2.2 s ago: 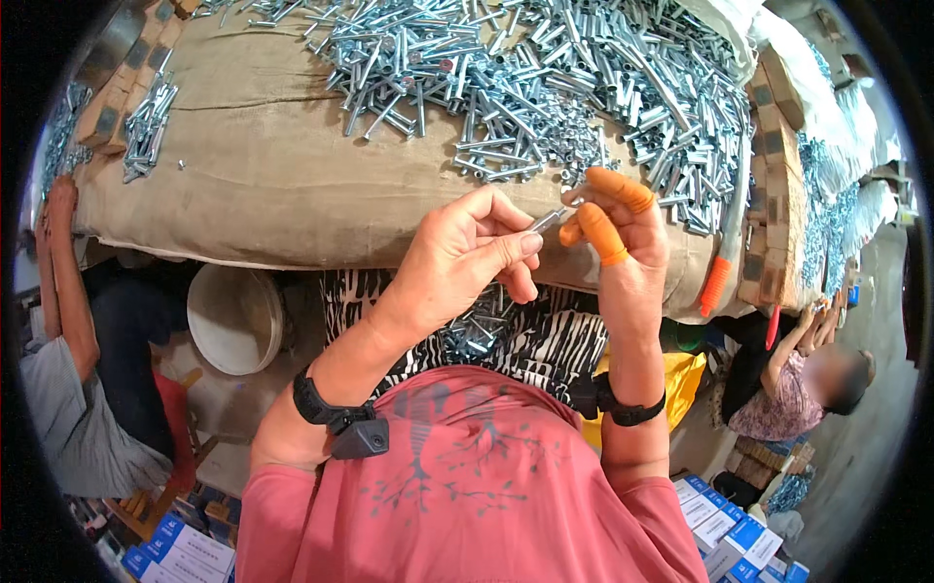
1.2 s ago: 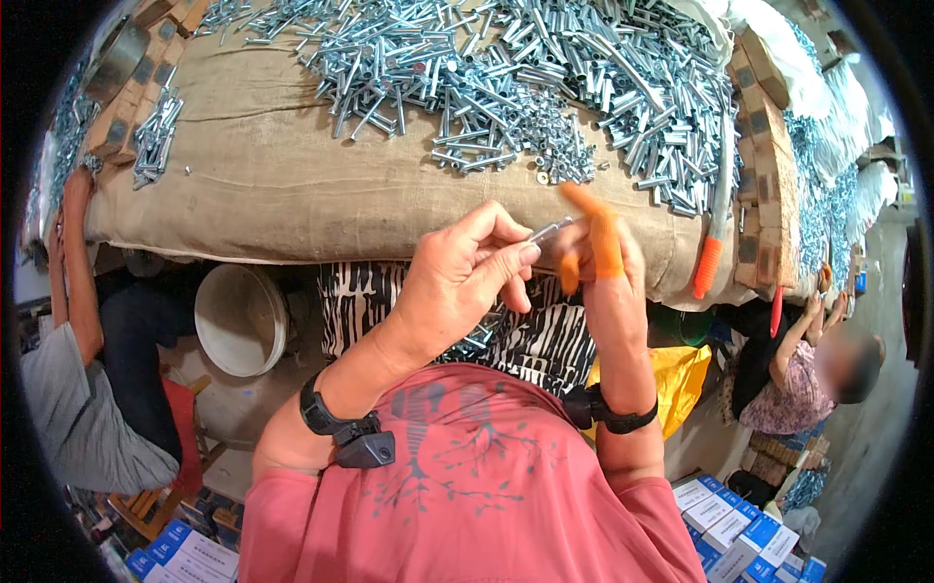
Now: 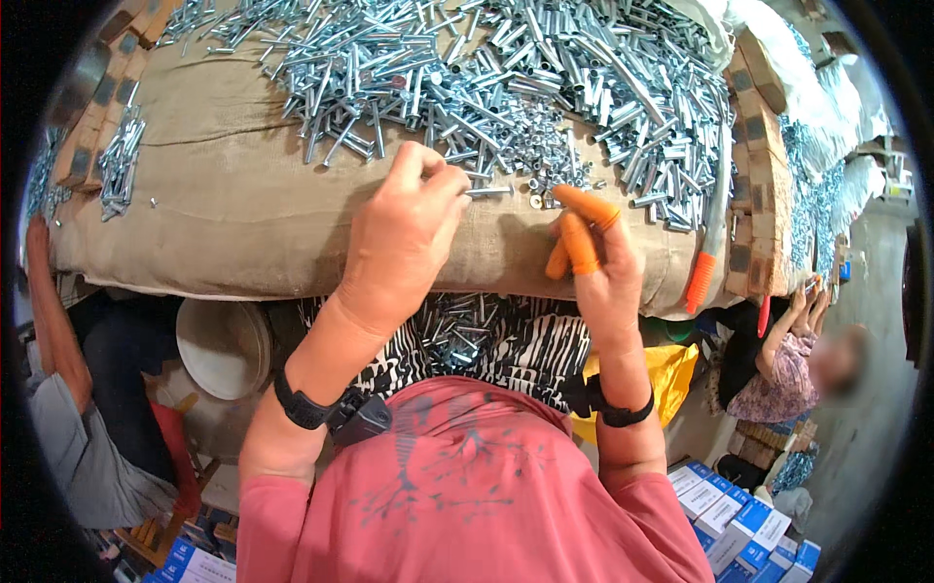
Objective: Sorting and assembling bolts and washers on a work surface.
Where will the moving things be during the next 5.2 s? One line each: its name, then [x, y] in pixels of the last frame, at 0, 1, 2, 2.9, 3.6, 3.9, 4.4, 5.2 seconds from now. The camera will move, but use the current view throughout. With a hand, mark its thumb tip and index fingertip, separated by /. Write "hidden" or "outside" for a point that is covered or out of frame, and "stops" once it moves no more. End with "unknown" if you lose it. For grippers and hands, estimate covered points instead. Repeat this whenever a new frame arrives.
steel bolt: [487, 191] [490, 219] [525, 253] [493, 225] [525, 262] [526, 269] [499, 255] hidden
metal sleeve: hidden [609, 185] [532, 244] [497, 222] [527, 257] [527, 262] [498, 248] hidden
small nut: hidden hidden hidden [563, 187] [547, 237] [551, 250] [511, 237] hidden
left hand: [460, 202]/[460, 183] [488, 232]/[492, 206] [511, 261]/[521, 236] [486, 243]/[487, 233] [510, 271]/[508, 269] [512, 278]/[508, 279] [484, 273]/[484, 268] [455, 175]/[456, 164]
right hand: [567, 225]/[561, 195] [610, 195]/[621, 182] [561, 236]/[560, 216] [546, 192]/[555, 172] [554, 242]/[543, 218] [629, 213]/[557, 222] [648, 305]/[529, 296] [617, 218]/[622, 199]

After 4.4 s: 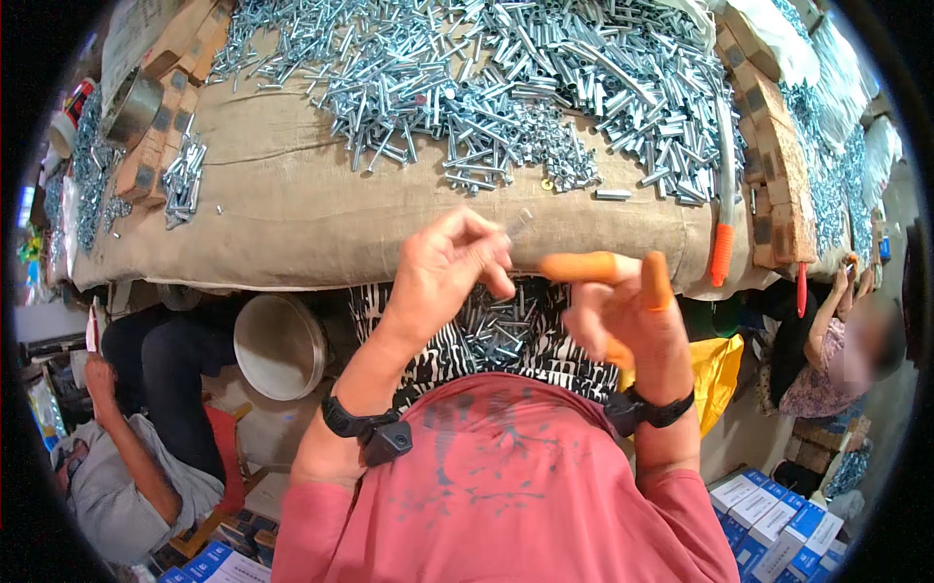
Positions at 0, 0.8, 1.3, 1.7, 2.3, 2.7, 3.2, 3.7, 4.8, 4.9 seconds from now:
steel bolt: hidden hidden [517, 211] [527, 209] [520, 225] [504, 200] [538, 222] [549, 233] [537, 222] [520, 215]
metal sleeve: [613, 194] [613, 194] [608, 201] [588, 214] [520, 222] [504, 197] [537, 222] [549, 232] [538, 220] [521, 213]
small nut: hidden hidden hidden hidden hidden hidden [557, 209] [566, 219] [553, 208] [533, 202]
left hand: [506, 246]/[507, 244] [478, 170]/[477, 161] [520, 222]/[519, 212] [527, 232]/[535, 222] [523, 234]/[529, 223] [503, 216]/[504, 209] [526, 237]/[525, 235] [537, 248]/[535, 247] [525, 241]/[526, 238] [515, 239]/[518, 234]
right hand: [647, 252]/[544, 259] [629, 198]/[631, 181] [624, 207]/[610, 176] [599, 219]/[587, 188] [555, 229]/[544, 194] [534, 195]/[538, 177] [566, 215]/[562, 192] [573, 229]/[569, 192] [591, 255]/[563, 208] [593, 265]/[562, 220]

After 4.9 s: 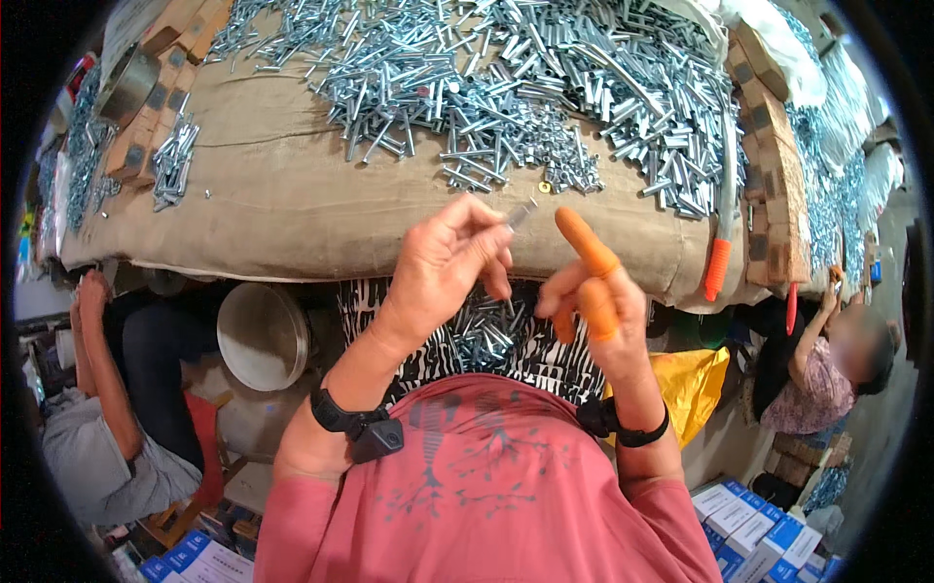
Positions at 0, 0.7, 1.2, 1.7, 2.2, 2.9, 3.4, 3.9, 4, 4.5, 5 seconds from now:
steel bolt: hidden hidden [506, 189] [526, 204] [544, 222] [532, 223] [513, 198] [511, 205] [509, 203] [513, 207] [553, 229]
steel bolt: hidden hidden [490, 199] [519, 255] [519, 234] [497, 227] [476, 206] [471, 211] [470, 211] [472, 214] [499, 229]
metal sleeve: hidden hidden hidden hidden [599, 206] [536, 218] [513, 197] [512, 203] [509, 202] [513, 206] [553, 229]
left hand: [510, 242]/[514, 237] [454, 189]/[455, 175] [502, 200]/[519, 207] [521, 207]/[531, 237] [547, 239]/[554, 248] [529, 242]/[533, 238] [507, 211]/[507, 211] [503, 217]/[501, 214] [502, 215]/[500, 213] [502, 217]/[500, 215] [533, 240]/[534, 242]
right hand: [590, 274]/[560, 225] [511, 192]/[517, 177] [530, 232]/[536, 221] [653, 196]/[654, 177] [617, 208]/[598, 184] [565, 223]/[557, 196] [560, 194]/[561, 173] [565, 205]/[568, 187] [581, 201]/[580, 178] [556, 202]/[558, 187] [574, 225]/[570, 200]

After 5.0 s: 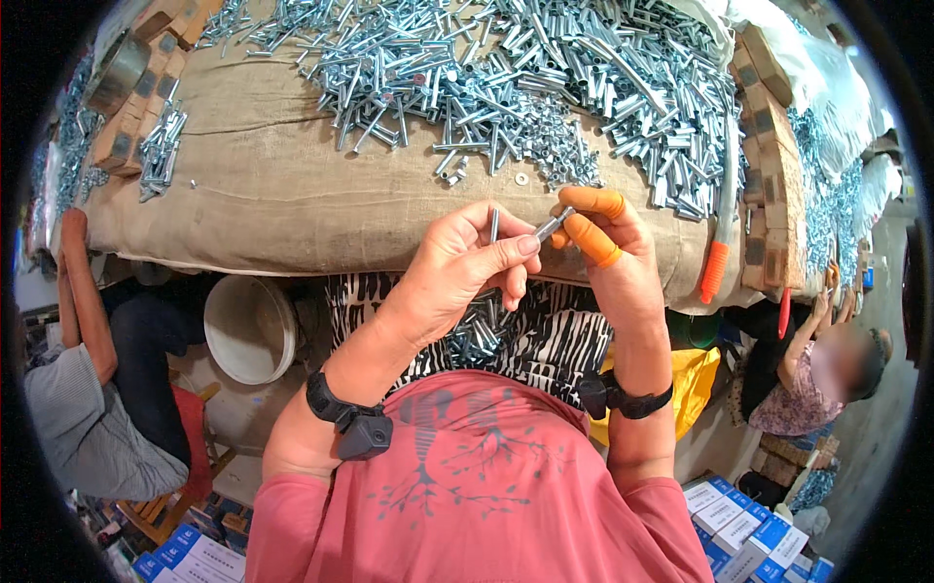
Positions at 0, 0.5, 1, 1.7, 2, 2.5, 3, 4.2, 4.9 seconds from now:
steel bolt: [550, 227] [553, 253] [521, 201] [548, 230] [548, 233] [554, 250] [545, 281] hidden hidden
steel bolt: [493, 226] [508, 244] [470, 216] [495, 231] [494, 234] [500, 249] [503, 272] [545, 217] [540, 214]
metal sleeve: [550, 227] [555, 252] [523, 200] [548, 230] [548, 233] [557, 249] [547, 280] hidden hidden
small nut: [569, 211] [556, 200] [541, 187] [565, 219] [565, 223] hidden hidden hidden hidden
metal sleeve: hidden hidden hidden hidden hidden hidden hidden [593, 211] [544, 213]
left hand: [529, 238]/[529, 240] [543, 266]/[538, 263] [516, 228]/[514, 229] [526, 237]/[525, 243] [528, 249]/[527, 252] [533, 265]/[532, 262] [530, 286]/[529, 286] [533, 237]/[538, 227] [525, 232]/[526, 224]
right hand: [571, 223]/[568, 197] [578, 226]/[578, 246] [661, 282]/[568, 233] [584, 219]/[573, 184] [585, 224]/[572, 224] [590, 231]/[583, 237] [562, 258]/[565, 266] [605, 221]/[590, 194] [581, 221]/[569, 189]

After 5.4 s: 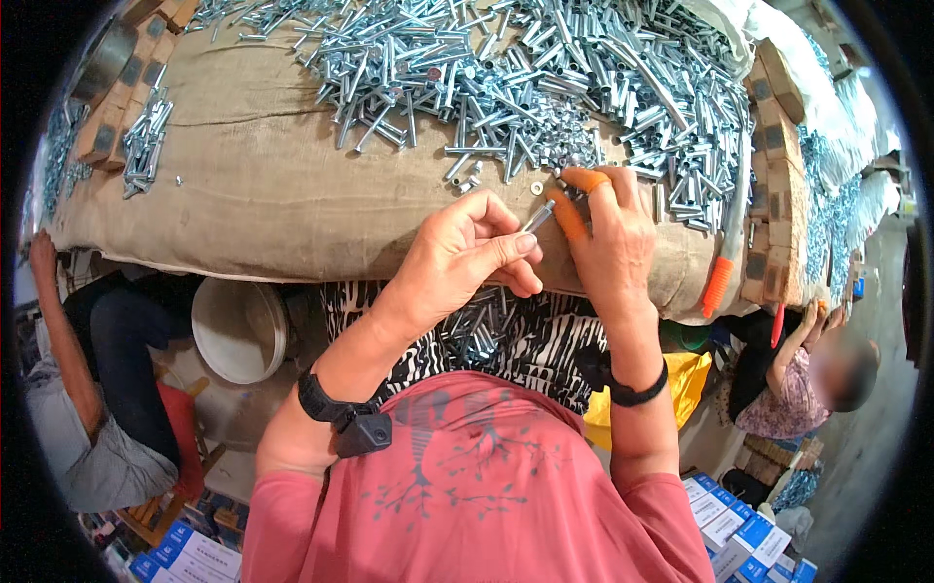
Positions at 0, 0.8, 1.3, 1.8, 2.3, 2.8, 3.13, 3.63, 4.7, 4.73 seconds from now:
steel bolt: [537, 219] [572, 253] [558, 259] [551, 252] [531, 240] hidden hidden hidden hidden hidden
metal sleeve: [539, 217] [572, 253] [560, 261] [553, 250] [533, 238] hidden hidden hidden hidden hidden
small nut: [563, 187] [590, 238] [581, 239] [571, 242] [549, 228] hidden hidden hidden hidden hidden
steel bolt: hidden hidden hidden hidden hidden hidden [474, 148] [564, 232] [533, 235] [529, 238]
metal sleeve: hidden hidden hidden hidden hidden hidden hidden [623, 213] [555, 212] [554, 212]
left hand: [527, 232]/[527, 224] [552, 269]/[549, 270] [547, 276]/[541, 277] [536, 271]/[530, 270] [516, 254]/[511, 256] [467, 164]/[466, 148] [470, 162]/[467, 167] [551, 244]/[549, 242] [530, 234]/[532, 232] [531, 239]/[532, 237]
right hand: [571, 195]/[578, 177] [593, 252]/[595, 218] [575, 241]/[577, 249] [642, 223]/[578, 220] [624, 218]/[589, 184] [605, 203]/[588, 188] [649, 188]/[655, 166] [643, 216]/[633, 183] [559, 244]/[548, 211] [563, 243]/[555, 206]

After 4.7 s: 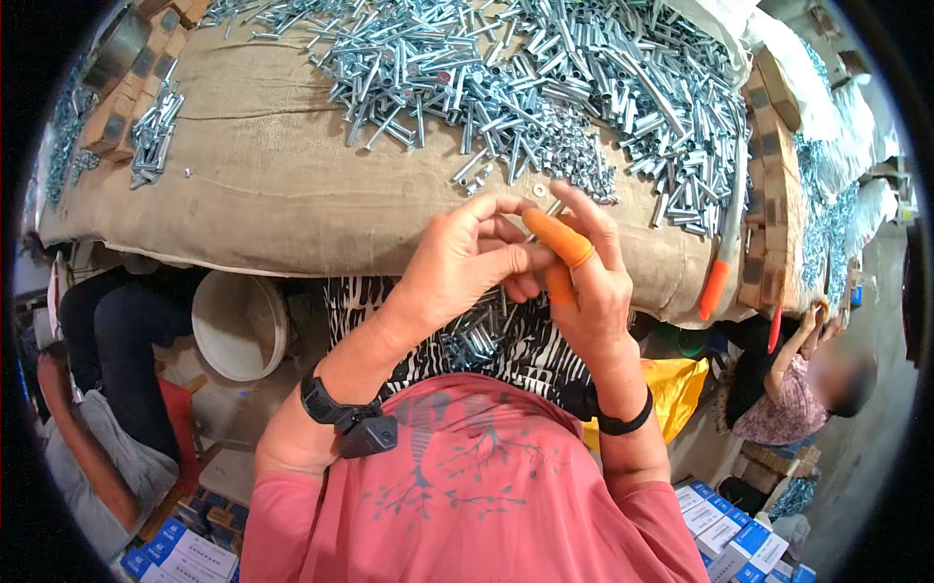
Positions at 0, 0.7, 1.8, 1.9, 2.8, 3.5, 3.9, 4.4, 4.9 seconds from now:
steel bolt: [531, 236] [527, 205] [558, 236] [558, 237] [568, 253] [552, 247] [559, 262] [561, 278] hidden
metal sleeve: [555, 211] [528, 204] [560, 235] [559, 237] [569, 253] [552, 247] [563, 262] [564, 278] hidden
small nut: hidden [579, 188] [574, 222] [576, 222] [589, 245] [573, 238] [577, 255] hidden hidden
left hand: [533, 237]/[534, 235] [522, 224]/[520, 211] [544, 247]/[541, 249] [543, 250]/[540, 251] [538, 258]/[535, 261] [533, 260]/[530, 262] [539, 270]/[538, 270] [544, 284]/[544, 282] [480, 169]/[464, 162]
right hand: [564, 243]/[556, 205] [572, 197]/[585, 180] [586, 224]/[573, 215] [584, 223]/[571, 215] [646, 246]/[569, 207] [609, 234]/[595, 245] [589, 256]/[580, 251] [592, 259]/[588, 265] [609, 234]/[600, 222]

